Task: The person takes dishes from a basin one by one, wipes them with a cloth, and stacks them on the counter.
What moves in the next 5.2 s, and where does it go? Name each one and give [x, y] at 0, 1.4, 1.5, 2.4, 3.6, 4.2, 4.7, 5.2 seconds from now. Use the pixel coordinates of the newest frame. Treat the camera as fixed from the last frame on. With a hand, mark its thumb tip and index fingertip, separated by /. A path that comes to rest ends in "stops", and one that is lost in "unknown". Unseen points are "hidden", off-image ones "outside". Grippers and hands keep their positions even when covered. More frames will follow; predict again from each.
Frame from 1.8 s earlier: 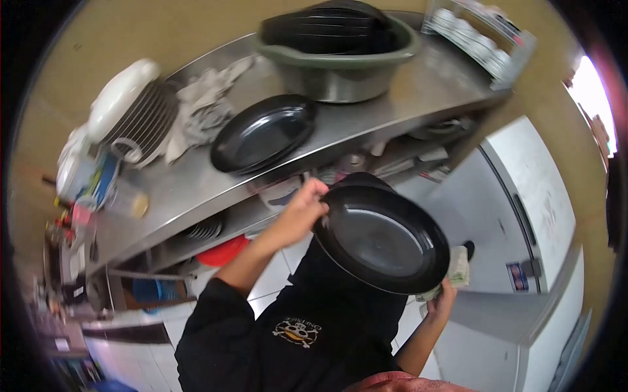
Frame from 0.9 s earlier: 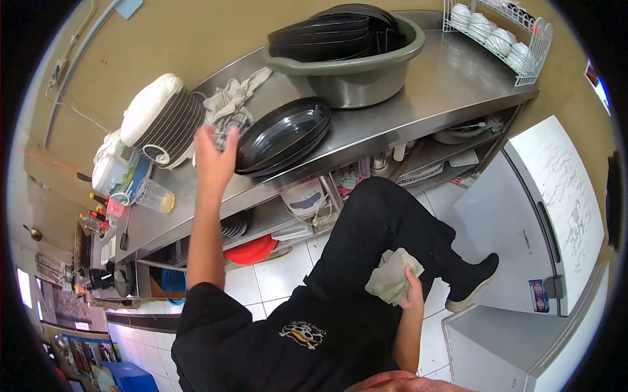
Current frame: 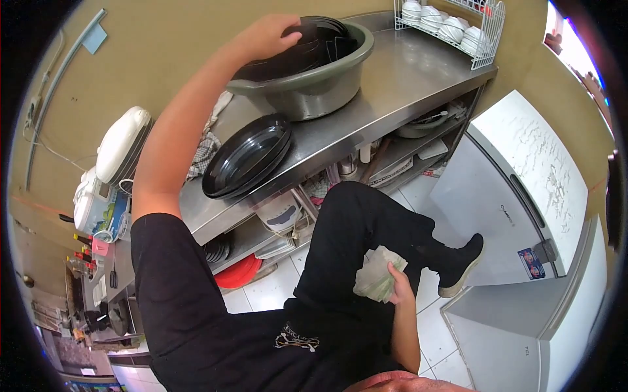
black oval dish: [286, 47] [270, 0] [285, 21] [406, 272] [422, 277] [413, 276] [416, 282] [413, 286]
pale green wiping cloth: [378, 274] [378, 274] [378, 273] [465, 288] [447, 279] [423, 287] [398, 307] [398, 318]
left hand: [296, 34]/[294, 27] outside outside [375, 224]/[397, 235] [411, 261]/[420, 246] [412, 253]/[419, 248] [406, 259]/[412, 251] [404, 260]/[411, 253]
right hand: [389, 263]/[378, 257] [389, 262]/[377, 257] [388, 262]/[378, 257] [447, 286]/[462, 278] [441, 291]/[450, 279] [420, 304]/[429, 281] [395, 312]/[399, 301] [405, 325]/[406, 313]

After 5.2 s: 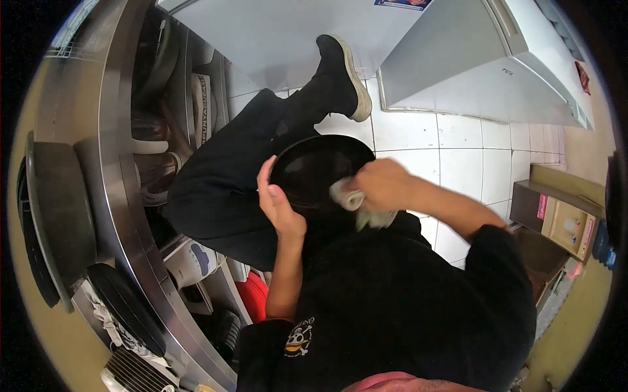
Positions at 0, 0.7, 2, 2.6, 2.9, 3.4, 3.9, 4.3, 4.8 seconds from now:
black oval dish: [319, 176] [314, 169] [292, 228] [277, 198] [298, 201] [308, 201] [310, 205] [279, 193] [305, 204]
pale green wiping cloth: [355, 201] [353, 183] [280, 185] [298, 196] [292, 153] [278, 143] [305, 138] [335, 229] [281, 158]
left hand: [269, 184]/[272, 157] [290, 179]/[285, 156] [294, 164]/[307, 156] [298, 151]/[313, 145] [302, 141]/[315, 137] [309, 143]/[331, 139] [297, 136]/[302, 123] [265, 137]/[270, 123] [280, 123]/[285, 104]
right hand: [370, 197]/[355, 186] [355, 161]/[347, 158] [299, 207]/[280, 193] [306, 215]/[293, 201] [299, 166]/[290, 144] [296, 162]/[282, 147] [306, 158]/[298, 143] [333, 232]/[333, 215] [299, 173]/[276, 147]

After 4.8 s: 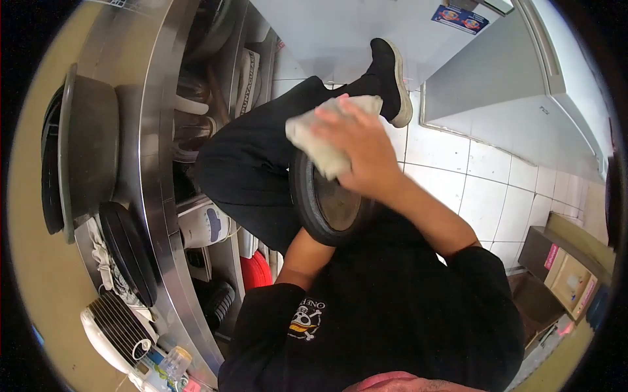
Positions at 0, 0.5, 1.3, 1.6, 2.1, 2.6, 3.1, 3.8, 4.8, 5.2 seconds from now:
black oval dish: [332, 191] [314, 163] [321, 151] [344, 171] [364, 179] [356, 196] [363, 160] [375, 171] [364, 158] [359, 140]
pale green wiping cloth: [321, 140] [338, 205] [334, 203] [365, 104] [363, 120] [353, 146] [337, 220] [410, 106] [413, 139] [425, 128]
left hand: [325, 109]/[333, 93] [323, 107]/[334, 101] [327, 103]/[337, 94] [347, 110]/[354, 105] [348, 115]/[353, 112] [363, 118]/[367, 117] [349, 155]/[352, 152] [377, 123]/[375, 130] [305, 114]/[326, 114] [311, 117]/[323, 106]
right hand: [334, 158]/[318, 128] [337, 228]/[328, 222] [329, 219]/[318, 210] [363, 114]/[362, 94] [359, 137]/[352, 114] [352, 167]/[349, 142] [347, 242]/[329, 227] [406, 117]/[409, 98] [414, 136]/[411, 124] [449, 117]/[447, 107]

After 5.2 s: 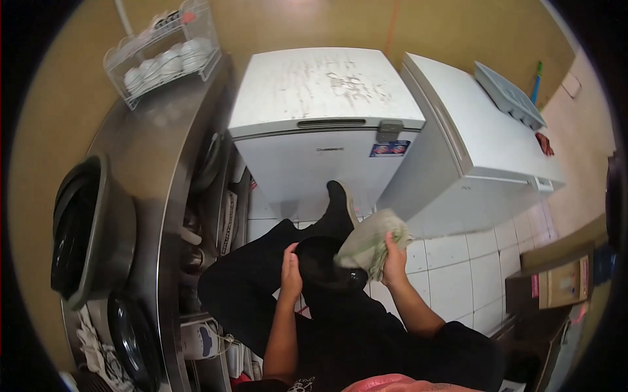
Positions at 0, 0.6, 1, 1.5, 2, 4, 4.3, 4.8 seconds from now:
black oval dish: [326, 265] [308, 263] [301, 262] [311, 277] [299, 271] [300, 271] [299, 276] [312, 270]
pale green wiping cloth: [371, 245] [323, 259] [327, 255] [316, 259] [324, 261] [325, 267] [311, 263] [327, 296]
left hand: [290, 252]/[297, 243] [317, 270]/[302, 247] [304, 267]/[294, 247] [306, 265]/[296, 248] [287, 268]/[278, 255] [285, 283]/[277, 263] [285, 286]/[275, 267] [299, 289]/[286, 266]
right hand: [386, 232]/[385, 224] [323, 269]/[323, 258] [333, 259]/[329, 250] [308, 269]/[311, 257] [322, 262]/[321, 251] [317, 276]/[318, 263] [317, 271]/[309, 258] [326, 298]/[326, 294]

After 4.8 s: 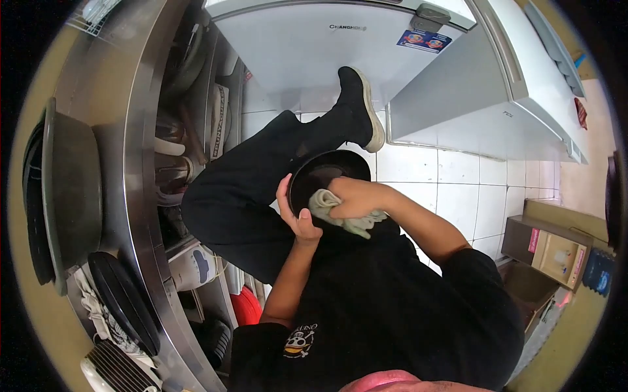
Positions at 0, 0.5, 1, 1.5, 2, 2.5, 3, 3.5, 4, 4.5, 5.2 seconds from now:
black oval dish: [322, 180] [315, 178] [327, 173] [325, 184] [347, 170] [330, 175] [322, 209] [313, 227] [304, 223] [322, 221] [275, 234]
pale green wiping cloth: [339, 212] [395, 139] [320, 202] [347, 181] [319, 196] [428, 141] [374, 173] [310, 201] [333, 208] [316, 169] [331, 217]
left hand: [305, 208]/[288, 174] [285, 204]/[271, 174] [297, 200]/[287, 167] [311, 209]/[293, 172] [302, 212]/[287, 174] [277, 185]/[269, 170] [320, 179]/[320, 175] [326, 189]/[325, 184] [282, 188]/[287, 180] [297, 186]/[269, 168] [244, 182]/[255, 171]
right hand: [337, 216]/[337, 209] [389, 136]/[384, 125] [329, 209]/[320, 200] [356, 195]/[360, 188] [312, 199]/[305, 187] [430, 134]/[436, 117] [366, 173]/[365, 149] [310, 218]/[297, 204] [330, 205]/[322, 189] [309, 183]/[307, 167] [335, 223]/[332, 213]

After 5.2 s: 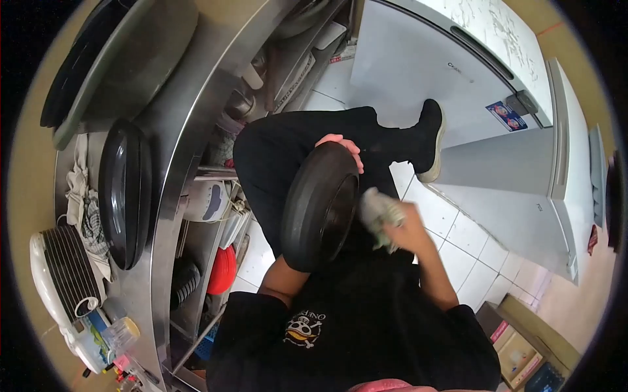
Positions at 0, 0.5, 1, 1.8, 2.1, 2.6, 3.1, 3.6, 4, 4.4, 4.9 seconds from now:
black oval dish: [320, 207] [350, 223] [331, 207] [371, 204] [285, 200] [104, 212] [103, 220] [65, 281] stops
pale green wiping cloth: [380, 217] [395, 172] [380, 229] [402, 191] [377, 221] [361, 197] stops
left hand: [333, 144]/[349, 140] [376, 172]/[370, 156] [353, 153]/[360, 144] [351, 172]/[342, 159] [196, 196]/[187, 183] [102, 269]/[96, 255] [109, 263]/[103, 247] unknown
right hand: [381, 224]/[382, 214] [382, 184]/[388, 168] [382, 231]/[377, 219] [392, 193]/[379, 187] [367, 192]/[361, 177] stops

